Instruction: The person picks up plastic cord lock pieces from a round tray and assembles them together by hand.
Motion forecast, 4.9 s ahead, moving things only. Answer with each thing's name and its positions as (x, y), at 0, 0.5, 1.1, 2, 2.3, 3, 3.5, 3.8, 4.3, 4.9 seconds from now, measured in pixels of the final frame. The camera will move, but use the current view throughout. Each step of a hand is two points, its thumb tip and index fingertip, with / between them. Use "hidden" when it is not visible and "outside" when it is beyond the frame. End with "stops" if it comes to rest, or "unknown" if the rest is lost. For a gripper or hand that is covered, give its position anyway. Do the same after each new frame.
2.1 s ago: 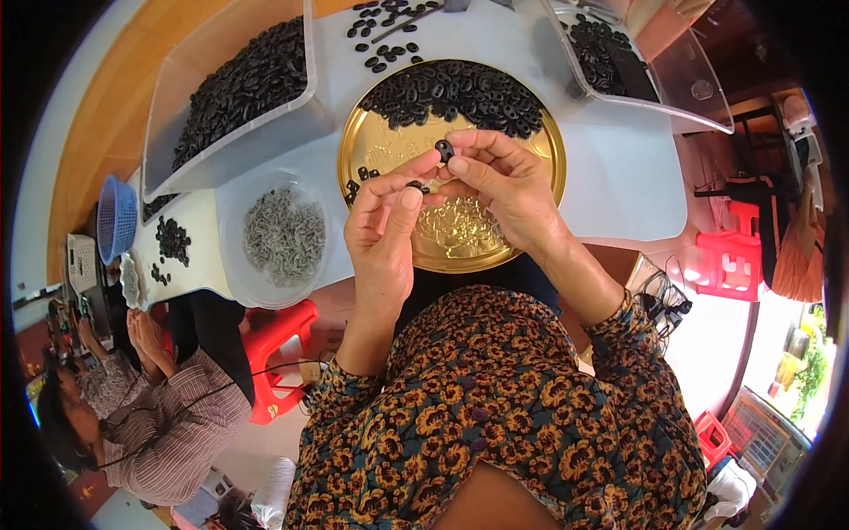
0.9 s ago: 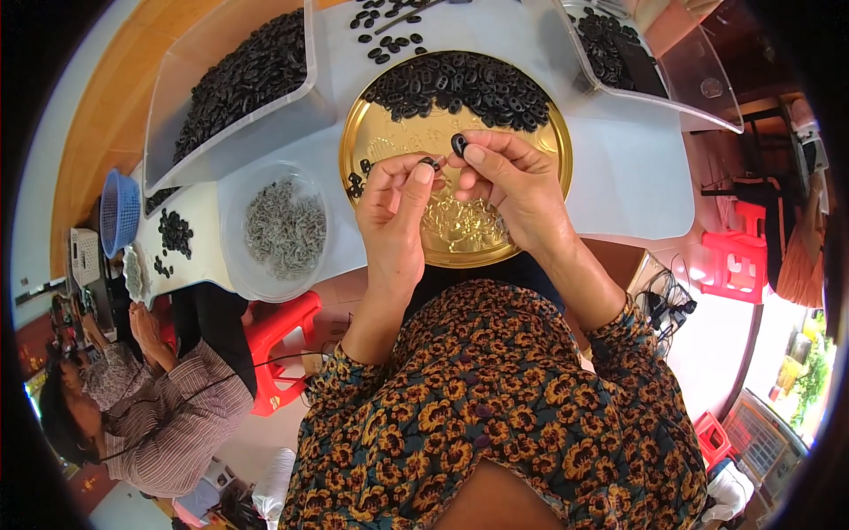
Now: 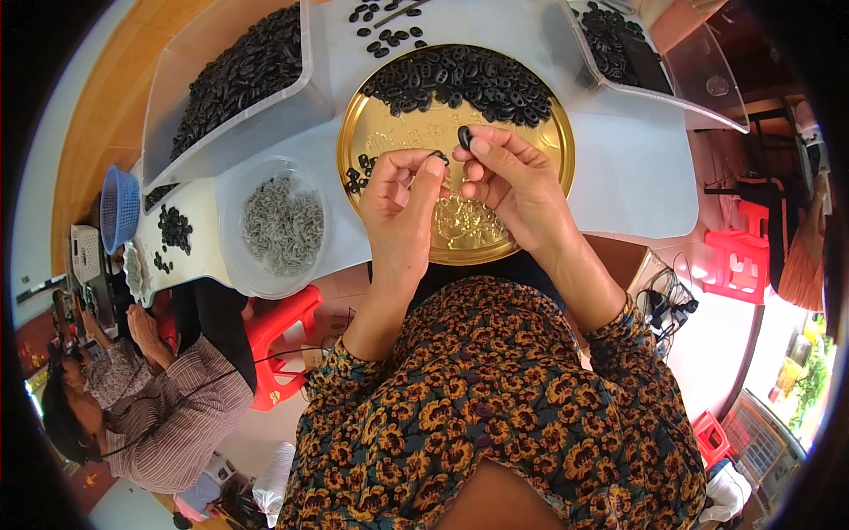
small black cord lock plunger: (440, 156) (445, 157) (443, 156) (447, 158) (448, 162) (452, 172) (439, 184) hidden hidden hidden
black oval cord lock housing: (464, 136) (465, 142) (467, 149) (456, 154) (454, 158) (456, 170) (441, 184) hidden hidden hidden
left hand: (437, 164)/(435, 157) (443, 165)/(442, 151) (438, 164)/(438, 155) (441, 163)/(447, 160) (444, 168)/(451, 167) (447, 182)/(455, 157) (442, 188)/(457, 176) (441, 189)/(454, 180) (444, 208)/(442, 178) (411, 212)/(416, 191)
right hand: (485, 142)/(469, 132) (478, 145)/(469, 125) (482, 148)/(469, 130) (469, 161)/(463, 142) (467, 164)/(463, 149) (471, 163)/(462, 140) (460, 183)/(453, 147) (458, 185)/(447, 152) (618, 46)/(618, 24) (412, 112)/(406, 100)

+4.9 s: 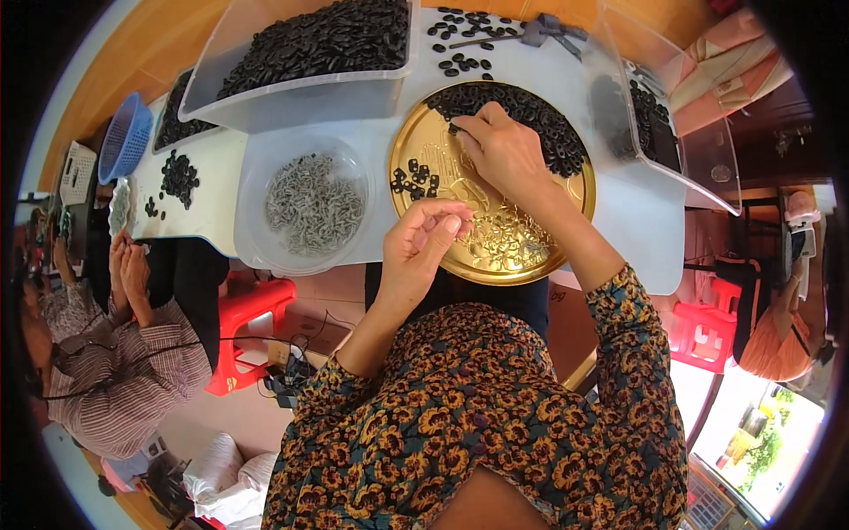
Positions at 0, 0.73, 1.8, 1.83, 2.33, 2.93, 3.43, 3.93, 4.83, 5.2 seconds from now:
small black cord lock plunger: hidden (450, 163) (463, 192) (459, 194) (437, 230) (436, 230) (434, 227) (452, 219) (484, 204) (491, 198)
small black cord lock plunger: (454, 129) (436, 140) stops
left hand: (455, 221)/(462, 204) (444, 214)/(453, 204) (466, 198)/(469, 191) (460, 199)/(463, 191) (433, 234)/(438, 222) stops
right hand: (466, 135)/(463, 122) (463, 166)/(458, 155) (513, 180)/(508, 181) (521, 181)/(517, 181) (523, 229)/(524, 221) (509, 213)/(516, 208) (506, 227)/(507, 215) (497, 222)/(501, 216) (499, 198)/(498, 187) (512, 193)/(514, 186)

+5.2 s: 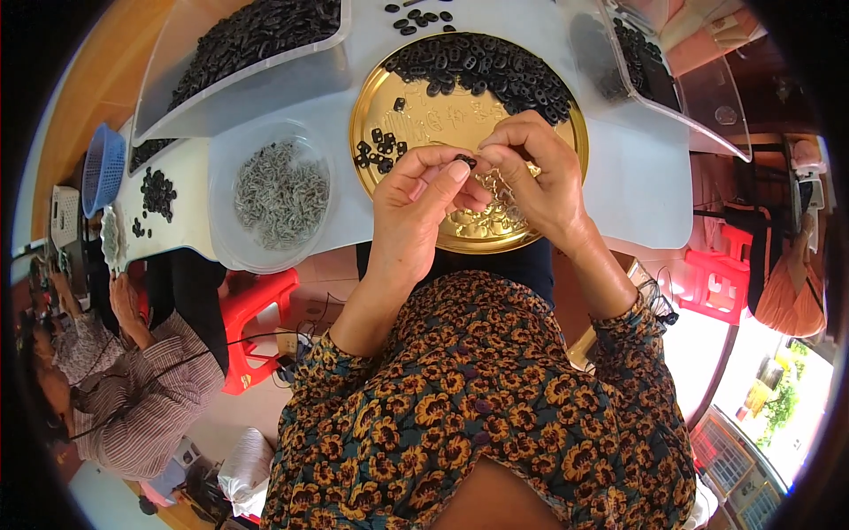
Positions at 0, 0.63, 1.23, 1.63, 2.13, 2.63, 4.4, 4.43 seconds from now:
left hand: (457, 166)/(468, 154) (470, 172)/(464, 160) (471, 175)/(466, 167) (471, 176)/(467, 169) (461, 166)/(463, 159) (465, 169)/(467, 165) (462, 182)/(461, 181) (459, 183)/(459, 182)
right hand: (490, 152)/(491, 142) (488, 156)/(493, 157) (489, 160)/(497, 157) (483, 162)/(493, 156) (486, 154)/(489, 152) (487, 168)/(494, 160) (478, 182)/(484, 180) (477, 184)/(483, 182)

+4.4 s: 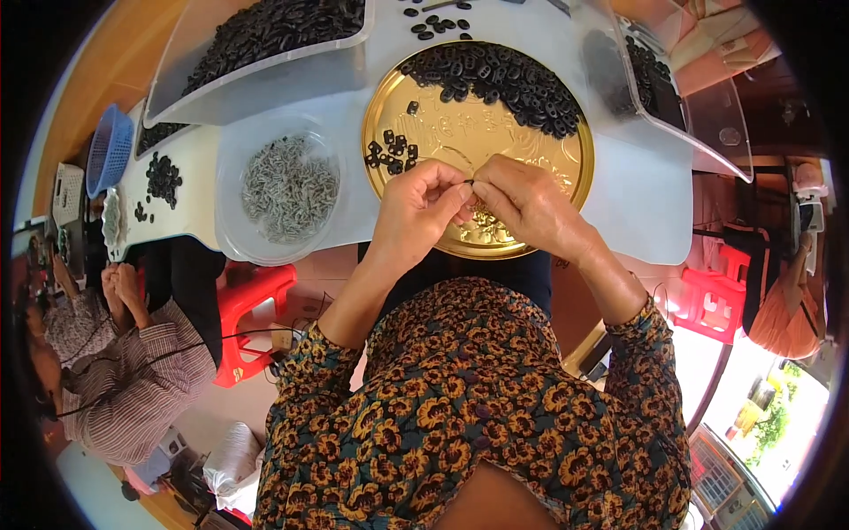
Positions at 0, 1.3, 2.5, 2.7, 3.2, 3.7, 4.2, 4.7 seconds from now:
small black cord lock plunger: (468, 182) (429, 165) (453, 158) (454, 157) (462, 157) (463, 160) (467, 154) (462, 161)
black oval cord lock housing: hidden (450, 117) (472, 156) (474, 159) (484, 148) (482, 150) (475, 151) (465, 160)
tiny metal spring: hidden (439, 170) (464, 158) hidden hidden hidden hidden hidden
left hand: (468, 189)/(468, 188) (426, 171)/(428, 162) (451, 163)/(454, 149) (452, 163)/(454, 151) (456, 161)/(457, 157) (461, 164)/(460, 158) (463, 162)/(465, 153) (448, 155)/(474, 147)
right hand: (485, 191)/(491, 190) (466, 122)/(456, 108) (488, 164)/(485, 154) (488, 166)/(486, 151) (499, 153)/(490, 144) (491, 159)/(489, 146) (483, 158)/(484, 147) (484, 162)/(482, 127)

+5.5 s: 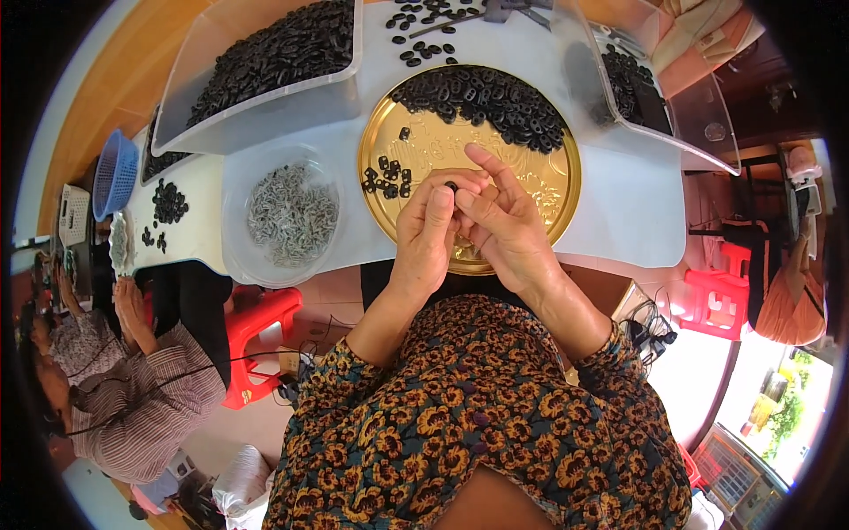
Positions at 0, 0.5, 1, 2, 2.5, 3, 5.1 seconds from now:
small black cord lock plunger: (405, 134) (405, 134) (405, 134) (420, 142) (445, 183) (416, 219) hidden
left hand: (441, 188)/(475, 186) (449, 191)/(477, 178) (427, 190)/(442, 171) (421, 194)/(430, 178) (443, 190)/(446, 173) (412, 223)/(414, 201) unknown
right hand: (467, 192)/(470, 153) (475, 192)/(484, 146) (650, 84)/(653, 67) (434, 141)/(437, 135) (456, 179)/(458, 187) (538, 190)/(539, 186) (506, 221)/(508, 216)

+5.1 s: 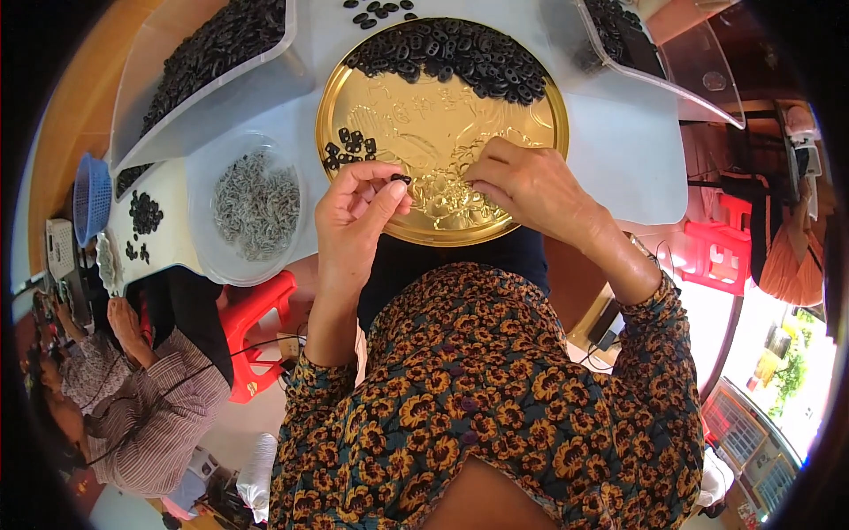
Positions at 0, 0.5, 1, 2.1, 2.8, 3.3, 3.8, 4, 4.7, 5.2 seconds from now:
small black cord lock plunger: hidden (404, 178) (402, 174) (420, 153) (419, 156) (421, 155) (424, 149) (430, 145) (432, 161) (421, 166)
right hand: (486, 182)/(488, 177) (478, 170)/(477, 162) (470, 163)/(464, 154) (433, 143)/(428, 141) (435, 140)/(430, 140) (433, 141)/(430, 141) (439, 143)/(436, 144) (450, 139)/(442, 138) (457, 160)/(458, 151) (445, 167)/(448, 159)

